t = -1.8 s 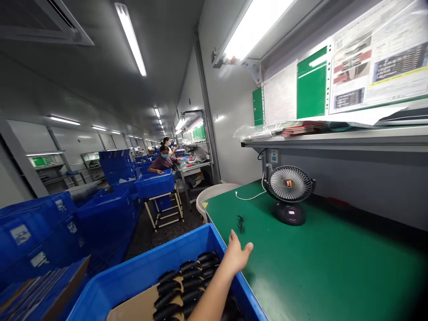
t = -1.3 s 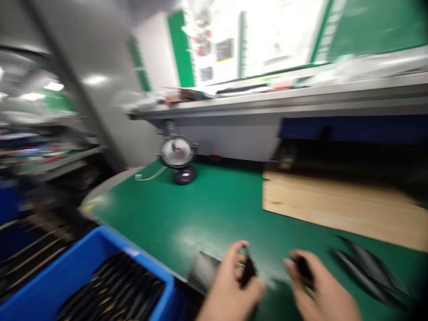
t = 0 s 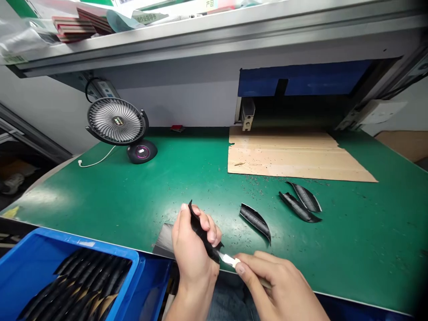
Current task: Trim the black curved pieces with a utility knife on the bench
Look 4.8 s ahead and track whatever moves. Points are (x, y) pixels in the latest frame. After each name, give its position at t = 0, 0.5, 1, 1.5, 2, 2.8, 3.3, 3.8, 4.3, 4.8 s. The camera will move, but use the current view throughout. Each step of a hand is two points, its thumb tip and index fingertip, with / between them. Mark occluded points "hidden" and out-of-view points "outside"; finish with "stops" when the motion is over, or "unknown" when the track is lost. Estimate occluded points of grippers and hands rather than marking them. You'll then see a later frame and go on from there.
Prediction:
black curved piece: (204, 236) (203, 234) (208, 200) (215, 195) stops
black curved piece: (255, 222) (255, 222) (255, 222) (248, 258) (213, 242) (211, 238) (192, 202) (219, 201) (205, 194) (205, 194)
black curved piece: (299, 209) (299, 209) (299, 209) (299, 209) (299, 209) (299, 209) (299, 209) (268, 219) (218, 223) (214, 241)
cream utility knife: (232, 261) (243, 267) (264, 240) (280, 254) (242, 275) (249, 269) (270, 267) (308, 237) (268, 257) (251, 258)
left hand: (189, 203)/(199, 214) (189, 206)/(194, 209) (204, 178)/(205, 183) (254, 206)/(263, 214) (199, 198)/(206, 212) (193, 196)/(201, 211) (188, 177)/(193, 187) (215, 182)/(218, 188) (193, 194)/(196, 219) (181, 209)/(191, 239)
right hand: (241, 265)/(243, 285) (242, 272)/(242, 254) (265, 244)/(260, 234) (289, 245)/(264, 234) (246, 282)/(230, 276) (251, 276)/(247, 261) (261, 255)/(257, 267) (307, 238)/(282, 229) (267, 266)/(252, 244) (250, 256)/(246, 278)

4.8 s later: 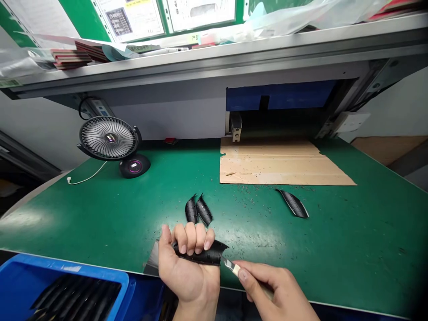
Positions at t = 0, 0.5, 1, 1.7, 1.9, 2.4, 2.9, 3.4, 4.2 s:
black curved piece: (203, 254) (203, 252) (256, 222) (266, 217) stops
black curved piece: (294, 203) (294, 203) (294, 203) (226, 241) (206, 238) (210, 251) (213, 242) (240, 243) (285, 212)
cream utility knife: (236, 269) (264, 249) (286, 234) (256, 254) (238, 264) (242, 265) (247, 254) (277, 253) (353, 233)
left hand: (168, 225)/(179, 254) (171, 226)/(181, 255) (228, 213)/(216, 205) (208, 204)/(211, 217) (177, 210)/(181, 231) (177, 218)/(188, 246) (186, 213)/(190, 238) (224, 213)/(227, 219) (268, 239)/(267, 234)

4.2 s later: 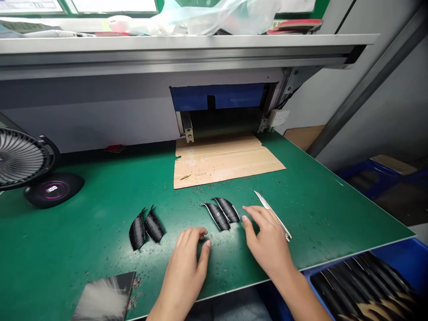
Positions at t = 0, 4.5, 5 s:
black curved piece: (154, 226) (154, 226) (164, 239)
left hand: (210, 243)/(210, 237) (108, 268)/(118, 256) (153, 259)/(162, 256)

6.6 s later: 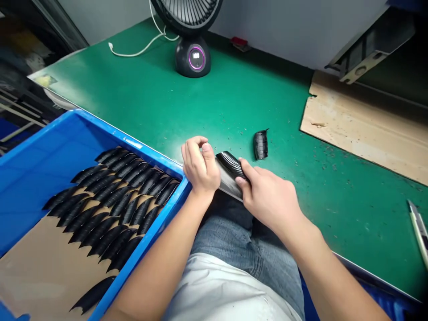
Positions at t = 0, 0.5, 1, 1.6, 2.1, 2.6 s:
black curved piece: (232, 166) (239, 180) (258, 193) (246, 178) (291, 159) (317, 176)
black curved piece: (261, 144) (261, 144) (261, 144) (261, 144) (261, 144) (284, 162)
left hand: (207, 146)/(210, 143) (204, 147)/(207, 142) (205, 145)/(210, 142) (205, 145)/(209, 142) (227, 136)/(226, 138) (307, 158)/(300, 162)
right hand: (254, 190)/(252, 171) (264, 201)/(250, 176) (256, 190)/(254, 169) (265, 205)/(262, 183) (299, 179)/(299, 154) (342, 189)/(320, 176)

